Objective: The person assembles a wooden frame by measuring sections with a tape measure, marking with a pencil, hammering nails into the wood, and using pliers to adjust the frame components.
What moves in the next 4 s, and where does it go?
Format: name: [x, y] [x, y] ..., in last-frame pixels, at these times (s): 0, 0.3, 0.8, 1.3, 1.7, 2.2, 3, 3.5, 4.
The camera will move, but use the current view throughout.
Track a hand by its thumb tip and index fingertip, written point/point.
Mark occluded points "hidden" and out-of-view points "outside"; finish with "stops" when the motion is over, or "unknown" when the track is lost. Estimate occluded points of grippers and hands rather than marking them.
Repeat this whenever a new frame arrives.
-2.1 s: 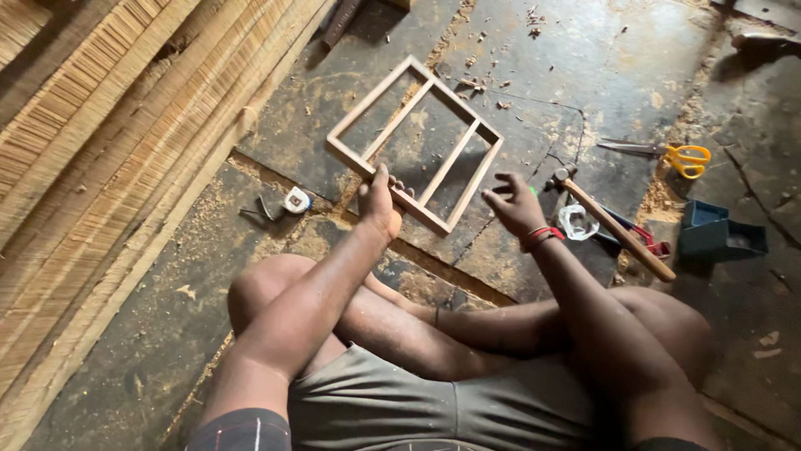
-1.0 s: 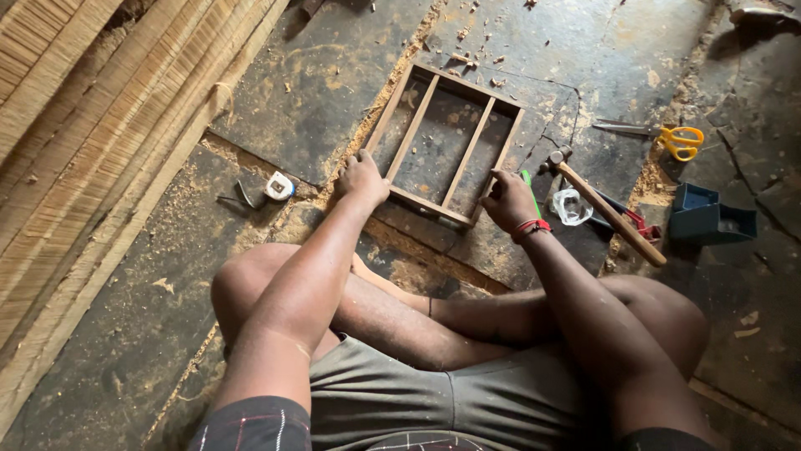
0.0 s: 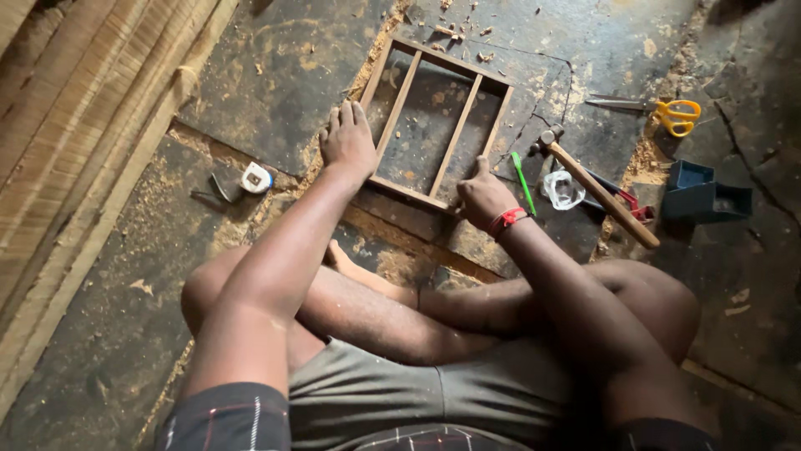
wooden-handled hammer: [596, 188] [596, 188] [596, 188] [596, 188] [596, 188] [596, 188] [580, 175] [596, 126] [439, 47]
left hand: [364, 136]/[351, 97] [379, 80]/[386, 41] [394, 47]/[396, 38] [387, 59]/[389, 47] [377, 111]/[372, 78] [405, 215]/[401, 173] [476, 184]/[466, 137] [479, 195]/[487, 157] [481, 185]/[486, 155]
right hand: [459, 210]/[467, 199] [464, 214]/[471, 207] [461, 208]/[464, 210] [455, 204]/[454, 200] [456, 213]/[457, 202] [455, 208]/[466, 202] [596, 222]/[607, 206] [600, 164]/[603, 164] [453, 85]/[454, 53]

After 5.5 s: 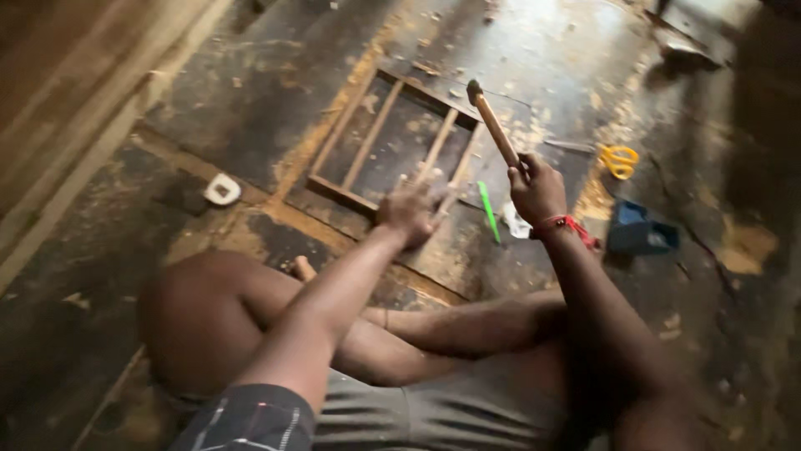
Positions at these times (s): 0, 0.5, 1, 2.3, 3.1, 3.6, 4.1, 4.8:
wooden frame with two crossbars: [398, 150] [403, 166] [404, 160] [414, 185] [378, 165] [384, 175] [404, 157] [438, 182]
wooden-handled hammer: [499, 135] [496, 124] [428, 113] [564, 161] [576, 212] stops
left hand: [443, 214]/[447, 186] [392, 181]/[365, 142] [386, 186]/[360, 145] [383, 209]/[375, 205] [348, 169]/[345, 171] [361, 170]/[326, 139] [404, 219]/[378, 155] [356, 183]/[372, 163]
right hand: [512, 169]/[515, 159] [495, 180]/[493, 173] [442, 155]/[445, 133] [554, 194]/[560, 183] [487, 197]/[448, 189] [432, 248]/[425, 232] [384, 278]/[392, 242] [513, 211]/[501, 217]

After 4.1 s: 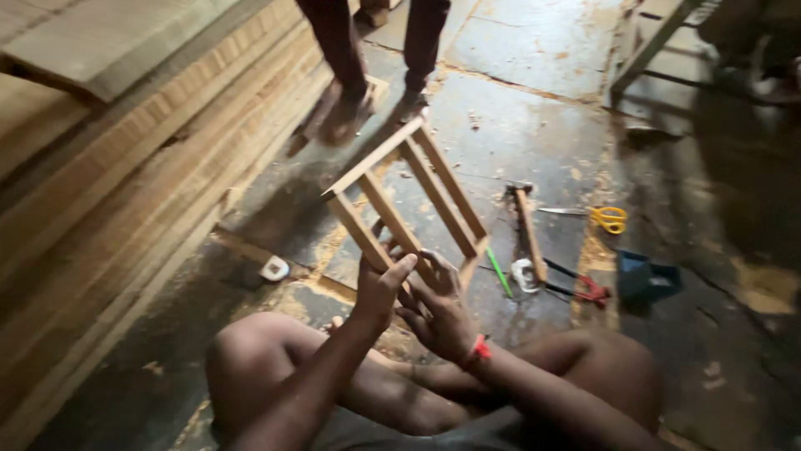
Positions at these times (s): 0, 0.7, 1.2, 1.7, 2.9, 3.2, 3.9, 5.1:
wooden frame with two crossbars: [408, 213] [439, 241] [441, 225] [474, 213] [430, 229] [443, 226] [442, 242] [423, 252]
left hand: [411, 259]/[389, 216] [373, 238]/[385, 226] [377, 235]/[379, 242] [392, 256]/[386, 249] [370, 237]/[374, 241] [377, 238]/[378, 231] [375, 237]/[379, 247] [368, 259]/[362, 241]
right hand: [398, 310]/[403, 276] [502, 259]/[494, 267] [504, 256]/[501, 260] [518, 251]/[516, 254] [495, 262]/[497, 261] [504, 256]/[505, 238] [498, 256]/[499, 257] [479, 288]/[487, 255]

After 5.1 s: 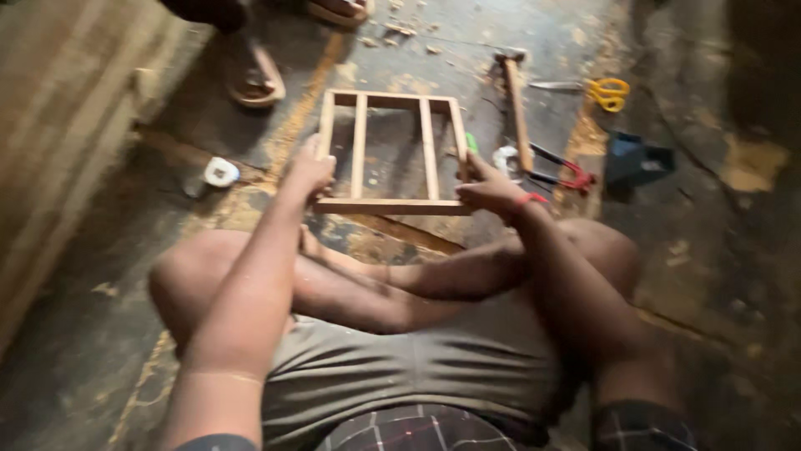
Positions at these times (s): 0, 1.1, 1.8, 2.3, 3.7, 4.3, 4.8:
white tape measure: [222, 173] [222, 173] [225, 160] [376, 185] [278, 139] [274, 132] [270, 96]
green pencil: [472, 145] [471, 159] [460, 152] [368, 197] [423, 152] [421, 141] [407, 136]
left hand: [332, 161]/[323, 140] [298, 155]/[293, 142] [273, 153]/[255, 132] [396, 181]/[388, 156] [284, 139]/[290, 131] [277, 134]/[283, 129] [276, 91]/[282, 92]
right hand: [457, 190]/[467, 152] [488, 174]/[501, 170] [470, 148]/[464, 145] [398, 188]/[393, 176] [442, 162]/[431, 151] [434, 162]/[421, 150] [425, 169]/[423, 157]

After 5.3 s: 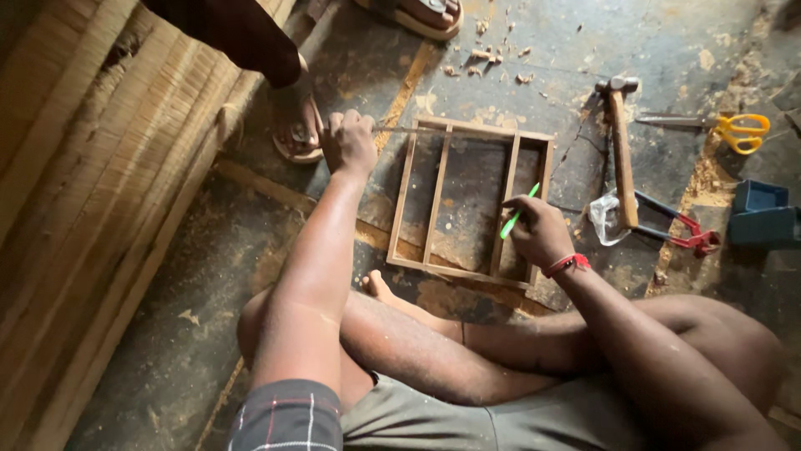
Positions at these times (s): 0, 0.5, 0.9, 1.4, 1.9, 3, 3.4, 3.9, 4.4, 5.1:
white tape measure: [350, 130] [353, 131] [353, 132] [351, 205] hidden [358, 246] hidden hidden hidden [374, 248]
green pencil: [518, 212] [517, 213] [518, 213] [533, 213] [516, 258] [527, 249] [527, 252] [525, 251] [526, 245] [553, 202]
left hand: [364, 128]/[370, 129] [366, 126]/[371, 129] [364, 124]/[369, 130] [349, 207]/[361, 199] [348, 241]/[350, 234] [359, 245]/[356, 232] [363, 245]/[360, 229] [369, 246]/[365, 227] [371, 247]/[366, 226] [376, 248]/[370, 224]
right hand: [513, 219]/[505, 204] [511, 222]/[503, 208] [511, 222]/[505, 208] [521, 219]/[524, 215] [519, 268]/[520, 266] [521, 264]/[532, 258] [525, 263]/[530, 260] [524, 266]/[529, 261] [515, 261]/[531, 255] [528, 205]/[536, 203]

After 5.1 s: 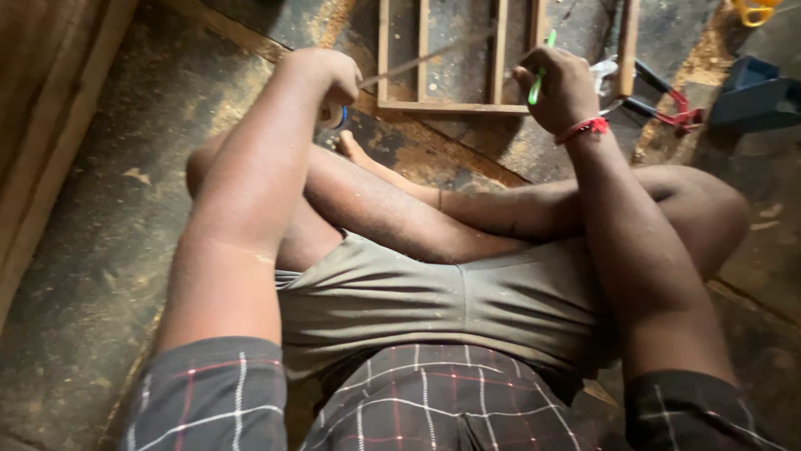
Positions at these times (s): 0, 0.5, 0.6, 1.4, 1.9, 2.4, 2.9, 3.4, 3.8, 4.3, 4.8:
wooden frame with two crossbars: [461, 35] [456, 29] [451, 27] [453, 60] [463, 22] [467, 10] outside outside outside outside [452, 2]
wooden-handled hammer: [630, 40] [630, 40] [630, 40] [630, 40] [630, 40] [630, 40] [630, 40] outside outside [576, 44] [512, 117]
white tape measure: [334, 115] [323, 120] [319, 120] hidden hidden [310, 99] stops
green pencil: [542, 68] [540, 79] [540, 80] [489, 159] [514, 112] [514, 125] [497, 102] [425, 81] [411, 94] [404, 77] [413, 85]
left hand: [336, 117]/[330, 89] [329, 121]/[320, 90] [329, 122]/[319, 90] [368, 126]/[369, 61] [353, 32]/[363, 19] [415, 76]/[424, 80] [462, 113]/[470, 77] [423, 94]/[429, 70] [416, 94]/[424, 72] [408, 72]/[421, 75] [414, 76]/[422, 80]
right hand: [514, 70]/[523, 69] [517, 79]/[529, 75] [515, 88]/[534, 77] [473, 164]/[487, 160] [505, 108]/[490, 108] [488, 131]/[483, 124] [475, 114]/[477, 119] [601, 59]/[634, 42] [623, 33]/[635, 37] [583, 99]/[595, 80] [539, 135]/[556, 127]

